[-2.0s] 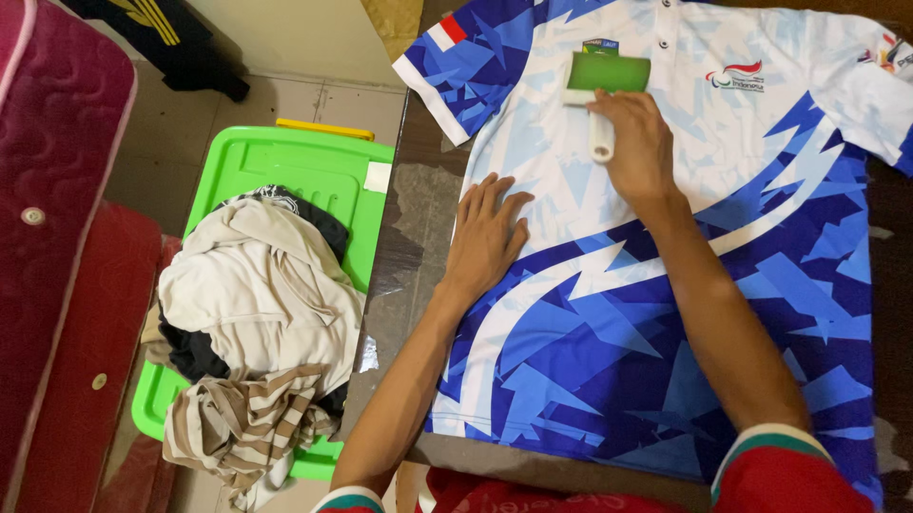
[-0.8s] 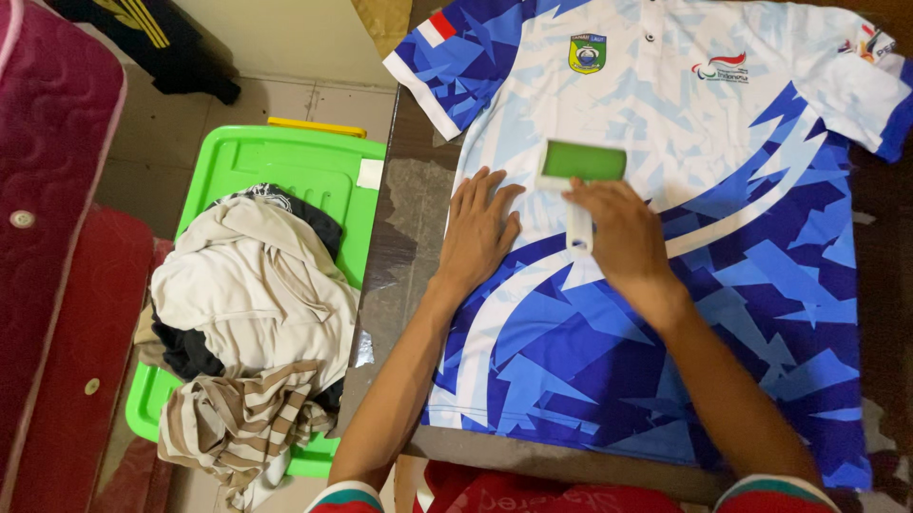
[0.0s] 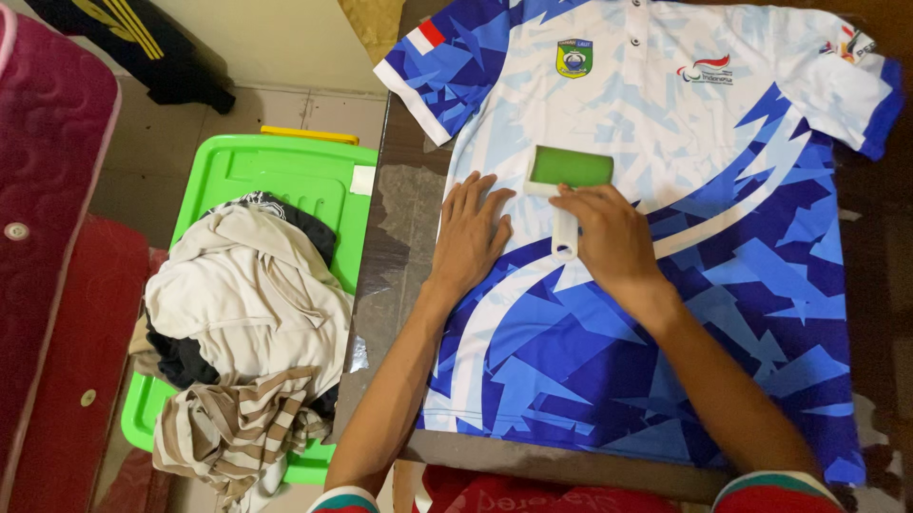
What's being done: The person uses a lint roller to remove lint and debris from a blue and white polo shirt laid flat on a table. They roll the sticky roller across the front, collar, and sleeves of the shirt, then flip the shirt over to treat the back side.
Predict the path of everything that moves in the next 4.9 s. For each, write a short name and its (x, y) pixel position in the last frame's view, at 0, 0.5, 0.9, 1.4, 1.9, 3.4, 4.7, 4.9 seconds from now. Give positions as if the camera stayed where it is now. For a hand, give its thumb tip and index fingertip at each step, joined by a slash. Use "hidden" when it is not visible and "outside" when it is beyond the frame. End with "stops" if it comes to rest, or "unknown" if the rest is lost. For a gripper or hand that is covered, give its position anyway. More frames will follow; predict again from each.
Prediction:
green lint roller with white handle: (569, 182) (561, 250) (570, 173) (556, 279) (555, 315) (545, 358) (568, 182) (566, 177)
right hand: (584, 219)/(556, 200) (584, 305)/(553, 273) (581, 207)/(557, 190) (579, 330)/(550, 293) (562, 305)/(559, 290) (546, 329)/(542, 328) (583, 200)/(567, 181) (581, 198)/(565, 179)

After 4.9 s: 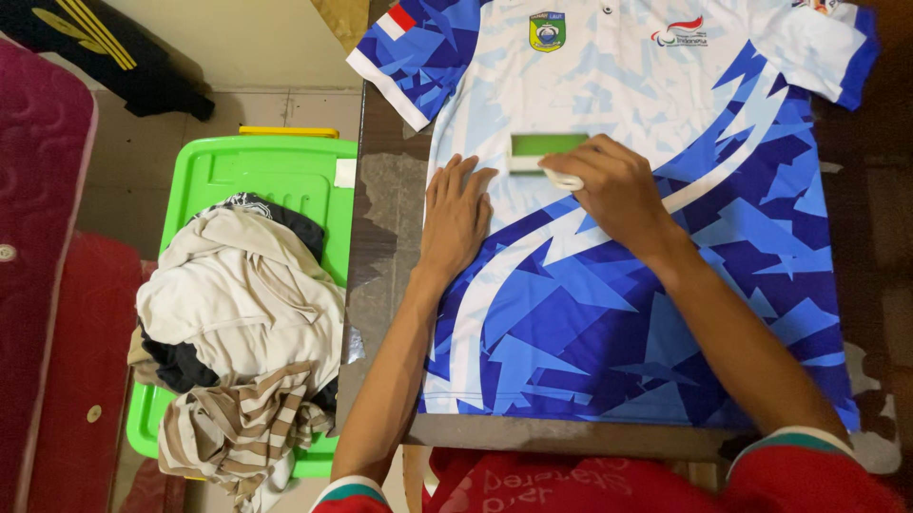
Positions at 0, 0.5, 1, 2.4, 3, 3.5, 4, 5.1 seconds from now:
green lint roller with white handle: (548, 157) (550, 222) (544, 162) (544, 162) (537, 161) (475, 281) (464, 309) (435, 386)
left hand: (484, 199)/(492, 171) (484, 198)/(490, 170) (479, 199)/(482, 159) (446, 179)/(455, 146) (428, 197)/(430, 171) (438, 200)/(433, 173) stops
right hand: (565, 178)/(548, 160) (565, 264)/(551, 250) (653, 192)/(652, 170) (729, 124)/(737, 96) (548, 194)/(531, 188) (484, 258)/(481, 242) (470, 278)/(466, 263) (441, 363)/(441, 347)

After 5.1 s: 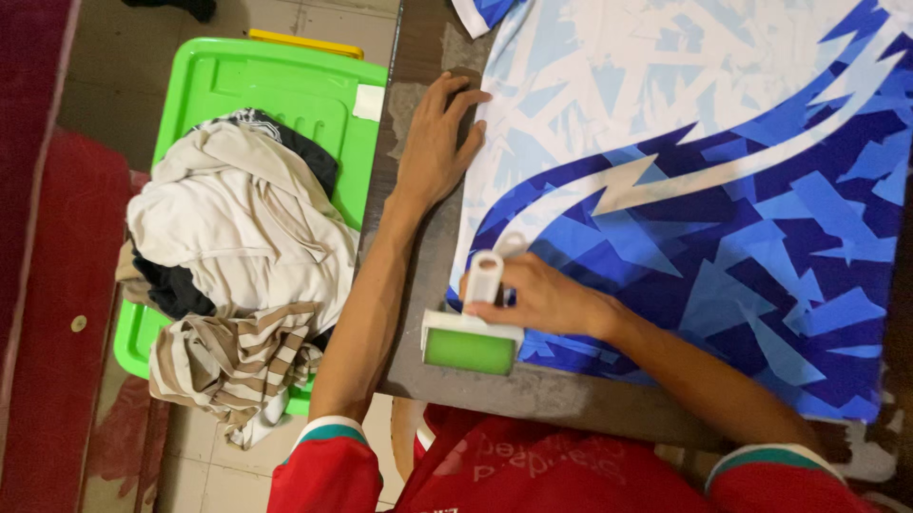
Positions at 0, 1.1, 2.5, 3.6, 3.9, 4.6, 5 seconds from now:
green lint roller with white handle: (472, 336) (523, 326) (501, 227) (498, 245) (485, 301) (502, 227) (517, 167)
left hand: (481, 127)/(484, 96) (483, 128)/(486, 99) (457, 124)/(481, 93) (483, 129)/(484, 97) (480, 127)/(481, 99) (459, 112)/(477, 96) (450, 121)/(474, 92)
right hand: (471, 313)/(470, 295) (517, 296)/(513, 289) (501, 201)/(494, 184) (497, 221)/(491, 202) (483, 277)/(475, 257) (503, 206)/(496, 188) (517, 146)/(514, 127)

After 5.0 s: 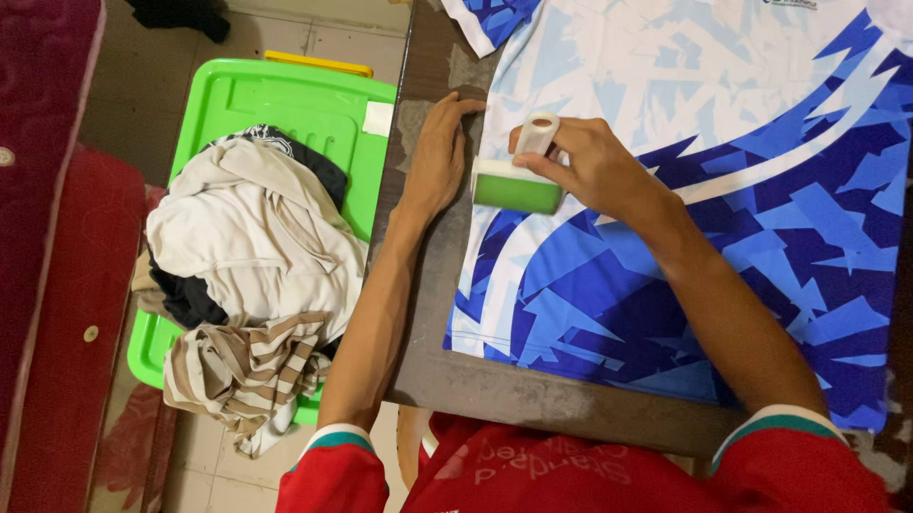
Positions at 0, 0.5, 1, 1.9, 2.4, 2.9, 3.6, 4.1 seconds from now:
green lint roller with white handle: (519, 180) (519, 140) (522, 133) (511, 219) (501, 329) (561, 223) (571, 180) (566, 276)
left hand: (456, 135)/(479, 108) (468, 134)/(479, 110) (455, 139)/(473, 100) (480, 134)/(480, 112) (481, 135)/(481, 113) (490, 148)/(487, 113) stops
right hand: (519, 159)/(516, 141) (523, 133)/(517, 117) (520, 126)/(515, 116) (512, 202)/(506, 187) (502, 310)/(495, 301) (574, 231)/(562, 217) (589, 198)/(575, 184) (591, 296)/(567, 278)

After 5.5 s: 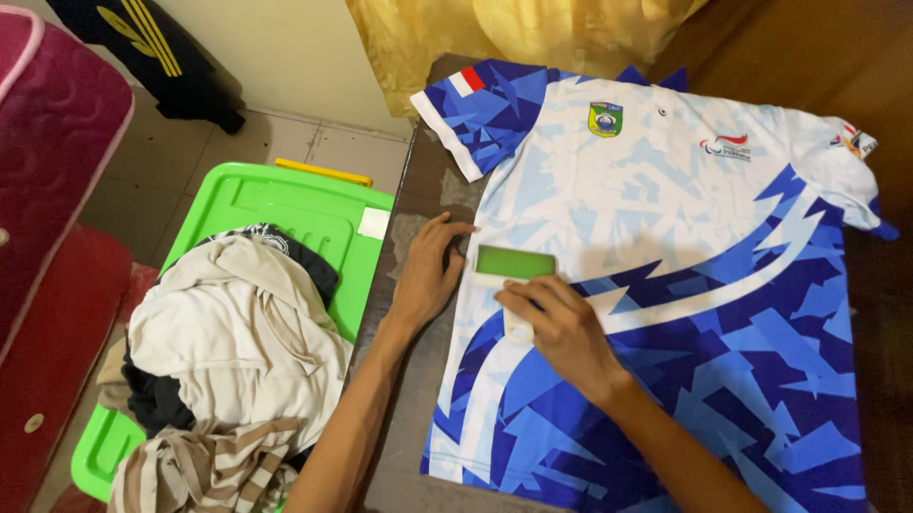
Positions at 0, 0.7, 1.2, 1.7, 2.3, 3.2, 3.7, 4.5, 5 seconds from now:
green lint roller with white handle: (514, 275) (519, 204) (509, 307) (509, 281) (514, 240) (511, 249) (526, 168) (518, 273) (549, 231)
left hand: (456, 256)/(471, 231) (444, 253)/(448, 242) (440, 250)/(450, 236) (439, 250)/(452, 235) (453, 245)/(455, 232) (467, 262)/(464, 243) (468, 262)/(463, 250) (456, 257)/(459, 235) (465, 259)/(470, 237)
right hand: (537, 316)/(502, 294) (541, 249)/(506, 221) (534, 357)/(498, 328) (504, 339)/(495, 296) (518, 287)/(499, 254) (516, 297)/(499, 261) (531, 222)/(514, 185) (525, 336)/(511, 287) (557, 288)/(536, 248)

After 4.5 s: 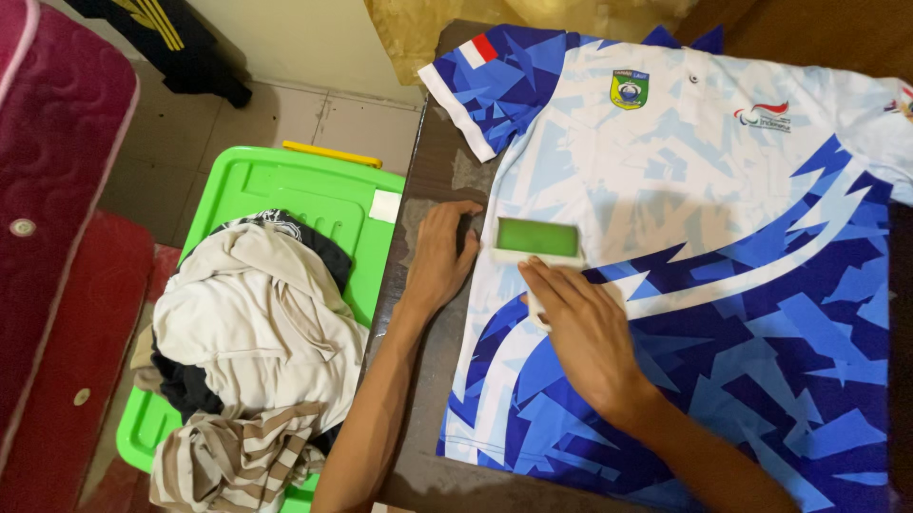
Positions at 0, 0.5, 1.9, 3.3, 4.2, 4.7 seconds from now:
green lint roller with white handle: (538, 251) (570, 206) (571, 136) (574, 110) (568, 111) (575, 89)
left hand: (472, 235)/(474, 211) (482, 236)/(486, 214) (502, 132)/(498, 123) (517, 133)/(515, 127) (499, 129)/(504, 121) (515, 133)/(515, 119)
right hand: (545, 316)/(531, 266) (579, 266)/(557, 224) (576, 177)/(555, 151) (576, 87)/(576, 88) (568, 88)/(571, 91) (577, 89)/(573, 81)

